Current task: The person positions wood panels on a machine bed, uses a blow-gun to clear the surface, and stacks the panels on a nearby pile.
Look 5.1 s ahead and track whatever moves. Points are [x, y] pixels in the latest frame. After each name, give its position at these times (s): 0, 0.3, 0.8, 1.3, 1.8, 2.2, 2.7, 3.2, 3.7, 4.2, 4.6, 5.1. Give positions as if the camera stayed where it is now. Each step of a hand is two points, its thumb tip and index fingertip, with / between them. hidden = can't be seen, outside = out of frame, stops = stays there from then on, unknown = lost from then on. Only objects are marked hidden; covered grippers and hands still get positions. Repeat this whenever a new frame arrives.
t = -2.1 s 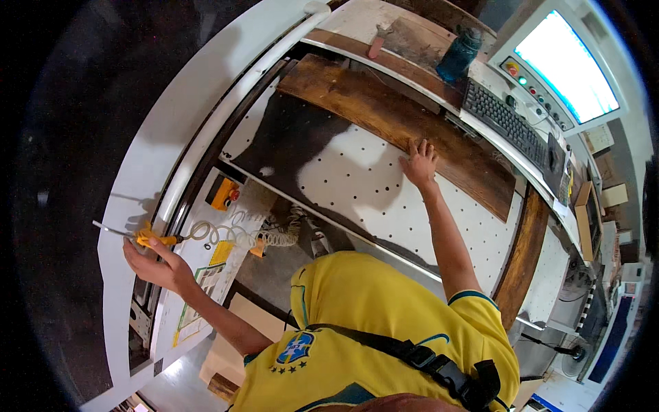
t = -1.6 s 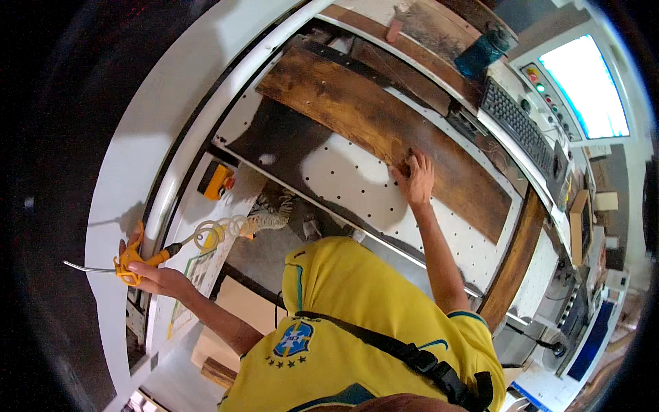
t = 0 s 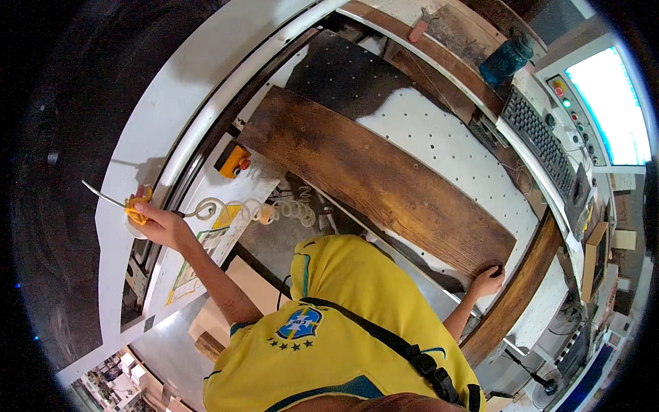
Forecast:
yellow air blow gun: [139, 208] [154, 206] stops
long brown wood panel: [381, 182] [379, 185] [380, 197] [405, 208] [408, 211] [376, 195] stops
long brown wood panel: [523, 285] [523, 285] [523, 285] [523, 285] [506, 309] [495, 317] [487, 338] [480, 366] [471, 320] [412, 216] [399, 137] [405, 96]
left hand: [140, 204]/[136, 196] [252, 151]/[239, 141] [328, 156]/[325, 140] [348, 165]/[347, 147] [365, 171]/[367, 151] [439, 269]/[442, 257] [473, 305]/[472, 292] [468, 319]/[459, 317] [425, 284]/[417, 286] [353, 170]/[346, 182] [361, 137]/[356, 146] [356, 97]/[327, 83]
right hand: [496, 266]/[502, 268] [484, 275]/[490, 276] [440, 305]/[454, 310] [467, 320]/[472, 323] [456, 369]/[460, 374] [436, 365]/[429, 365] [407, 372]/[406, 371] outside [419, 399]/[420, 398] [460, 302]/[464, 299] [466, 225]/[464, 232] [464, 211]/[485, 211]

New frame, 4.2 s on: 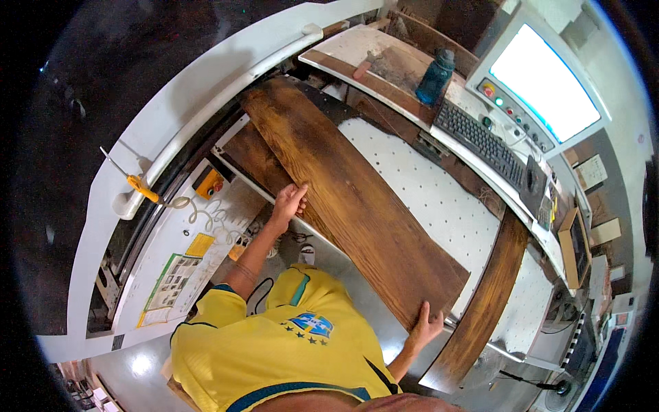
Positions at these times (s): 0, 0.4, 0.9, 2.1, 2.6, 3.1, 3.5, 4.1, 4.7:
long brown wood panel: [350, 201] [336, 142] [347, 118] [358, 127] [360, 125] [357, 118] [345, 99] [284, 93] [284, 93]
left hand: [308, 185]/[302, 197] [314, 158]/[311, 168] [313, 131]/[290, 121] [301, 128]/[276, 113] [304, 127]/[279, 112] [307, 127]/[282, 112] [308, 137]/[303, 133] [295, 290]/[294, 298] [284, 300]/[290, 309]
right hand: [427, 303]/[432, 302] [418, 227]/[418, 235] [420, 223]/[441, 219] [417, 204]/[435, 195] [418, 204]/[435, 195] [416, 205]/[435, 197] [417, 199]/[437, 192] [415, 204]/[436, 199] [415, 215]/[429, 213]

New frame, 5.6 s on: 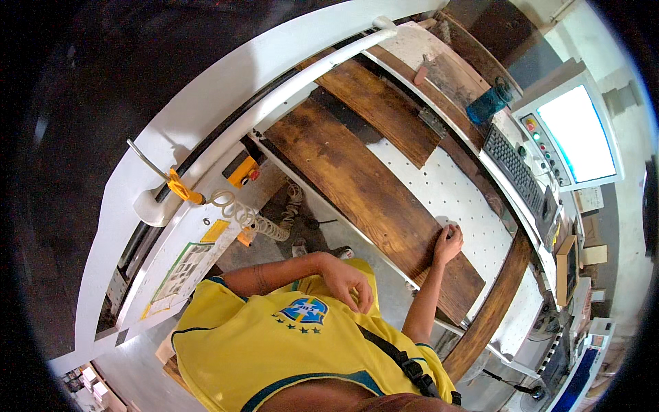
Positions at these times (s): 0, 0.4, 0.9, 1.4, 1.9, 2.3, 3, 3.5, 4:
left hand: [352, 316]/[355, 316] [359, 318]/[370, 316] [367, 314]/[374, 315] [363, 313]/[370, 311] [356, 321]/[365, 321] [364, 319]/[381, 317] [418, 307]/[416, 304] [424, 294]/[420, 285] [360, 336]/[341, 333]
right hand: [447, 226]/[451, 226] [446, 226]/[450, 226] [447, 227]/[450, 227] [447, 227]/[450, 227] [447, 228]/[451, 228] [429, 225]/[437, 219] [401, 207]/[405, 194] [410, 184]/[408, 175] [341, 225]/[335, 215]

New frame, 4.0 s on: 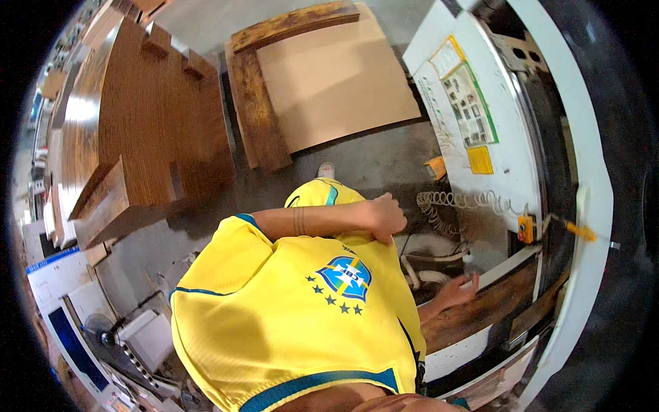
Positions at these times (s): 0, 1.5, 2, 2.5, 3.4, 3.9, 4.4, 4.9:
long brown wood panel: [293, 21] [293, 21] [293, 21] [293, 21] [293, 21] [291, 29] [296, 36] [300, 40]
left hand: [385, 248]/[390, 227] [263, 207]/[269, 210] [250, 85]/[252, 89] [268, 34]/[267, 42] [227, 48]/[215, 62] [233, 46]/[221, 58] [242, 52]/[230, 67] [246, 71]/[238, 88]
right hand: [467, 276]/[473, 274] [388, 137]/[389, 140] [380, 81]/[380, 86] [370, 5]/[371, 12] [357, 6]/[366, 8] [359, 6]/[371, 12] [369, 3]/[377, 9] outside

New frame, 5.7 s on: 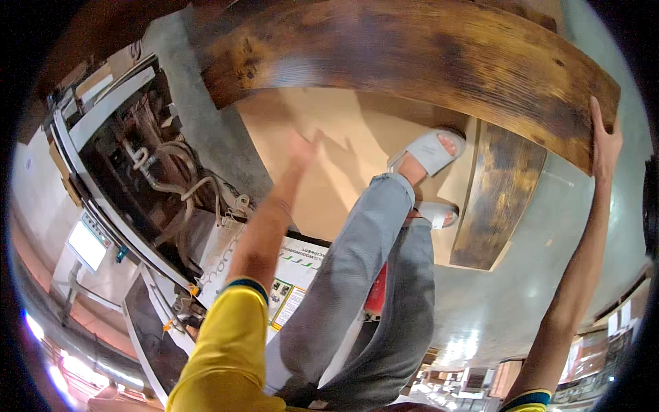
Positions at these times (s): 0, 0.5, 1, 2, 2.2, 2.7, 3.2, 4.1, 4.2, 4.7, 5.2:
long brown wood panel: [422, 57] [371, 27] [341, 11] [341, 11] [341, 11] [341, 11] [341, 11] hidden hidden hidden hidden
long brown wood panel: [501, 185] [501, 185] [501, 185] [512, 164] [510, 163] [516, 192] [519, 165] [408, 28] stops
long brown wood panels: hidden hidden hidden hidden hidden [601, 153] [601, 153] [601, 153] [601, 153] [601, 153] [498, 140]
left hand: [317, 124]/[294, 115] [486, 247]/[493, 211] [433, 244]/[434, 225] [510, 19]/outside [512, 26]/outside [436, 9]/outside [308, 78]/[298, 85] [491, 257]/[487, 242] [492, 260]/[488, 247] [468, 272]/[465, 259] [490, 269]/[487, 259]
right hand: [595, 110]/[616, 117] outside [495, 161]/[511, 160] [471, 266]/[462, 262] [477, 277]/[467, 271] [516, 318]/[503, 314] [605, 250]/[604, 248] [537, 151]/[543, 140] [515, 186]/[514, 182] [467, 241]/[451, 233] [479, 238]/[472, 228]

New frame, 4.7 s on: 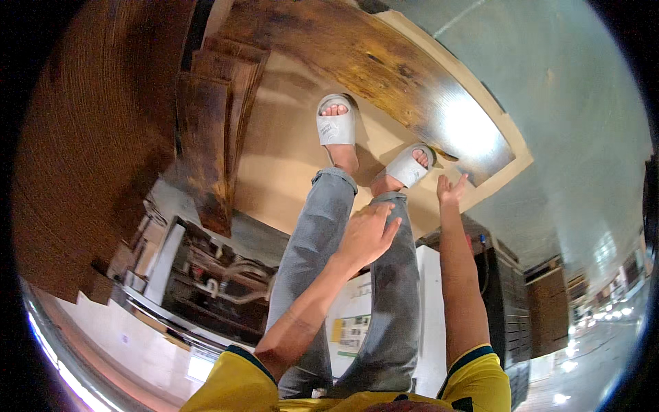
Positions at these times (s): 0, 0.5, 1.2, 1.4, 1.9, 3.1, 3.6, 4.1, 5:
long brown wood panels: [386, 72] [400, 77] [405, 68] [407, 70] [420, 92] outside [258, 379] [228, 350] [178, 304]
left hand: [395, 218]/[390, 208] [392, 199]/[392, 191] [374, 195]/[371, 184] [359, 184]/[355, 176] [304, 107]/[303, 124] [255, 231]/[287, 203] [242, 363]/[248, 337] [253, 370]/[259, 349] [202, 345]/[212, 328]
right hand: [464, 173]/[451, 179] [473, 159]/[464, 156] [525, 141]/[522, 142] [534, 131]/[524, 131] [530, 190]/[518, 190] outside unknown

